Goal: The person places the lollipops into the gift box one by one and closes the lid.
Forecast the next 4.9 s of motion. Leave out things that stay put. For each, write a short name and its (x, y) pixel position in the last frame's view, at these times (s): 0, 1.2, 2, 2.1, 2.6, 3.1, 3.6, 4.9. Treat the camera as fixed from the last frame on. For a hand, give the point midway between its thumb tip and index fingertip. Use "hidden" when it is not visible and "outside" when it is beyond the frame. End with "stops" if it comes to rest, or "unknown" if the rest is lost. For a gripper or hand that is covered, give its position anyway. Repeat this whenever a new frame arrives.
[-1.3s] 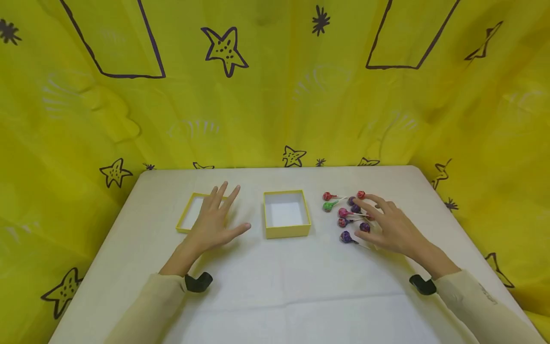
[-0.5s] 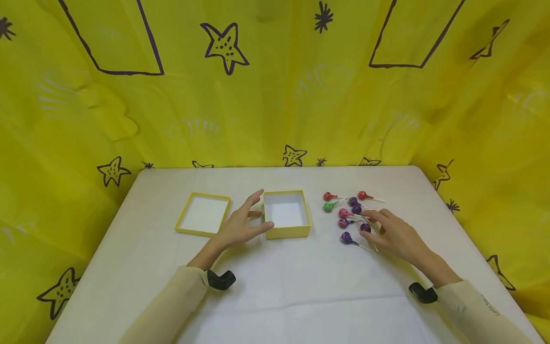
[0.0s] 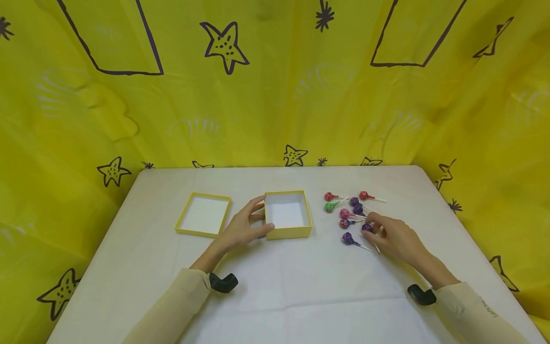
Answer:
purple lollipop: (367, 228) (370, 225) (348, 204) (344, 202) (321, 198) (294, 198) (278, 208) (273, 222)
right hand: (369, 232) (372, 228) (353, 208) (349, 206) (324, 200) (298, 201) (282, 211) (276, 227)

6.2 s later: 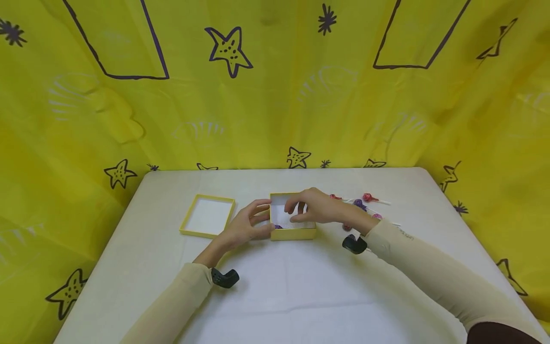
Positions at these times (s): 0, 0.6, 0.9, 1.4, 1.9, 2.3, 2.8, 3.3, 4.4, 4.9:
green lollipop: (333, 209) (333, 209) (333, 209) (333, 209) (333, 209) (334, 209) (334, 209) (333, 209) (324, 180) (313, 175)
right hand: (293, 218) (333, 204) (347, 202) (341, 207) (337, 210) (338, 211) (338, 210) (336, 211) (329, 183) (318, 177)

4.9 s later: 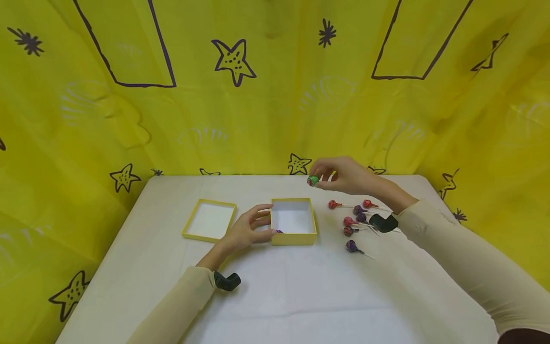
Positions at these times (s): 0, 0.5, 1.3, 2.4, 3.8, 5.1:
green lollipop: (314, 180) (308, 184) (283, 208) (278, 222) stops
right hand: (318, 182) (311, 188) (287, 212) (282, 224) (282, 225) (313, 196)

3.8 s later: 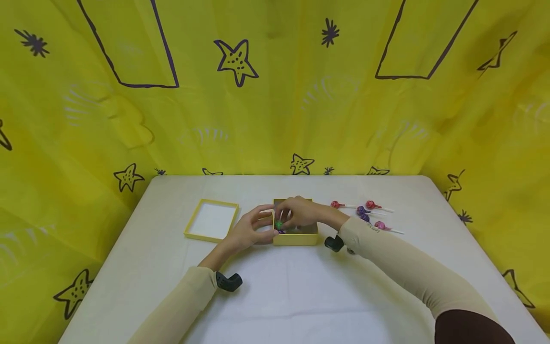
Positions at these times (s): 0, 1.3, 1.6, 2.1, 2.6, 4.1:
right hand: (284, 226) (316, 197) (327, 193) (339, 192) (338, 198) (339, 207)

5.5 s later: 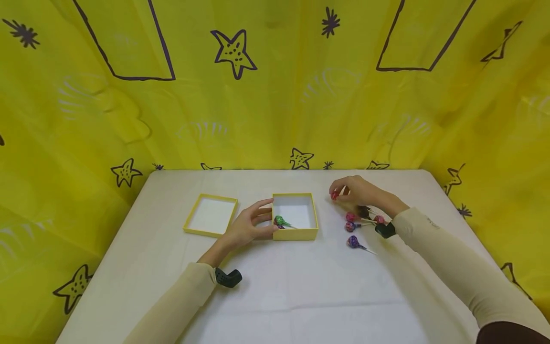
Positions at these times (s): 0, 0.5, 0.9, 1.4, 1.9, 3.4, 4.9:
red lollipop: (334, 195) (336, 189) (334, 177) (320, 168) (311, 169) (282, 204) (278, 214)
right hand: (337, 199) (340, 193) (337, 180) (324, 171) (316, 171) (285, 207) (281, 215)

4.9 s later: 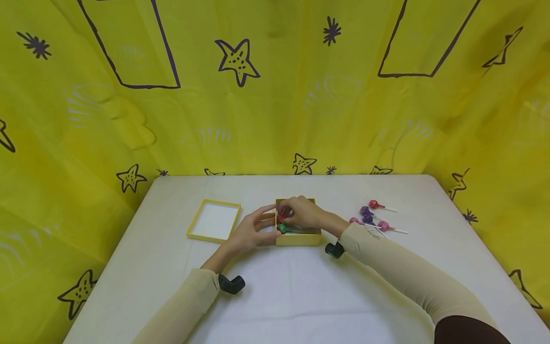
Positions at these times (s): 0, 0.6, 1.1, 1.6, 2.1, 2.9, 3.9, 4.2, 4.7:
right hand: (284, 220) (284, 220) (285, 219) (291, 215) (300, 212) (340, 212) (353, 224) stops

